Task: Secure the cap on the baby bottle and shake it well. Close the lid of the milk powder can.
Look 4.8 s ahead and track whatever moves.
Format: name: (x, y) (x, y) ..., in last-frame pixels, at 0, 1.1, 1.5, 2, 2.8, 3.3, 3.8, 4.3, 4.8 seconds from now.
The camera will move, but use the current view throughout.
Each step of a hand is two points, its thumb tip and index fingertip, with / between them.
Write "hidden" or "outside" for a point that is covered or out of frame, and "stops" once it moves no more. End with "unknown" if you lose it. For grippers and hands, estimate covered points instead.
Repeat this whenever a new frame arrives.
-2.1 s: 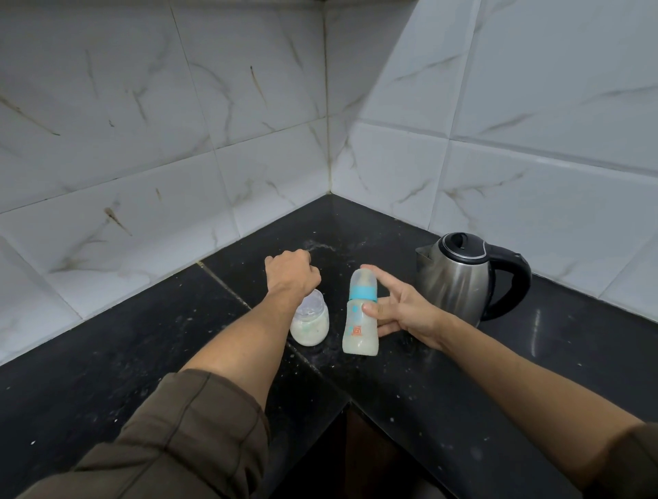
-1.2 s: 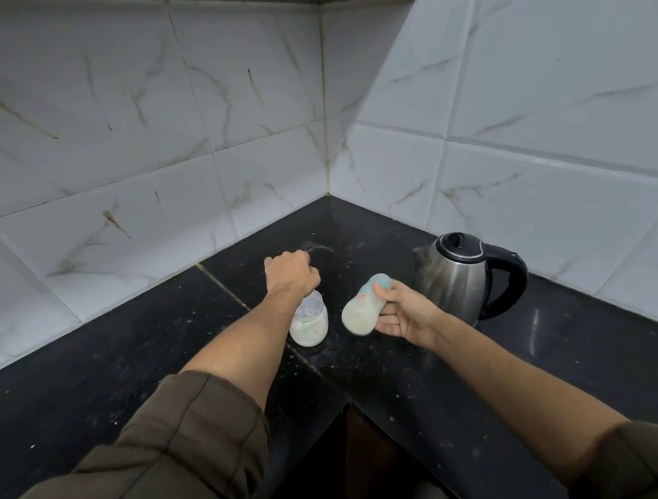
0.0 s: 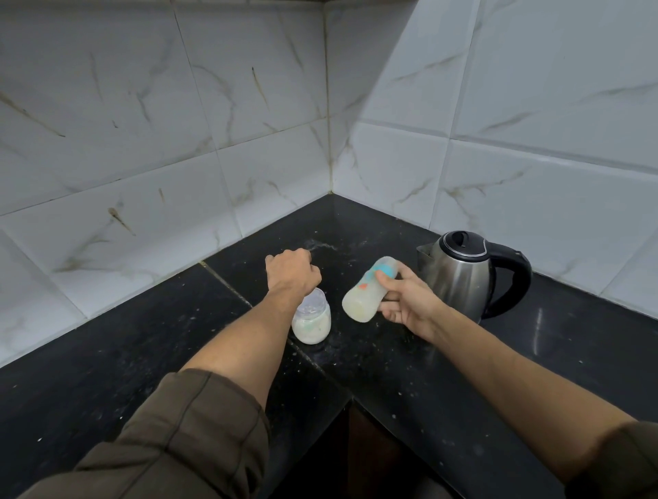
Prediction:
baby bottle with blue collar: (370, 290) (364, 304) (367, 319) (368, 305) (372, 285) (358, 308) (367, 310) (379, 312) (379, 321)
left hand: (309, 264)/(305, 264) (308, 266)/(304, 268) (307, 265)/(304, 267) (308, 266)/(304, 267) (307, 267)/(303, 267) (306, 266)/(302, 267) (303, 266)/(300, 267) (305, 269)/(303, 272) (295, 274)/(292, 276)
right hand: (369, 281)/(372, 267) (362, 292)/(373, 266) (370, 301)/(368, 308) (372, 287)/(368, 289) (369, 279)/(381, 257) (356, 298)/(362, 262) (367, 295)/(375, 269) (371, 322)/(378, 283) (367, 323)/(385, 289)

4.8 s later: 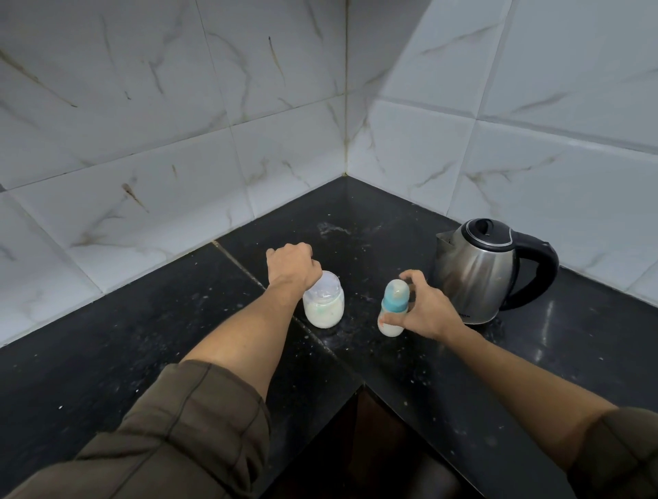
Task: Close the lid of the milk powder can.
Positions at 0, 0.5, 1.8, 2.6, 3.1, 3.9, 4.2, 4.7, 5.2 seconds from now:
glass jar of milk powder: (323, 302) (323, 302) (323, 302) (325, 306) (325, 306) (325, 306) (326, 306) (383, 266) (384, 268)
round lavender jar lid: (326, 282) (326, 282) (314, 230) (317, 283) (316, 283) (315, 283) (315, 281) (380, 244) (384, 246)
left hand: (310, 257)/(306, 259) (291, 252)/(289, 247) (289, 250)/(292, 245) (331, 315)/(311, 286) (333, 313)/(308, 285) (332, 313)/(309, 286) (333, 310)/(312, 283) (349, 261)/(334, 229) (355, 252)/(347, 227)
right hand: (382, 310)/(401, 276) (328, 251)/(330, 240) (305, 244)/(320, 230) (314, 302)/(318, 263) (305, 292)/(343, 286) (312, 301)/(327, 280) (312, 295)/(330, 279) (370, 256)/(392, 245) (370, 258)/(394, 246)

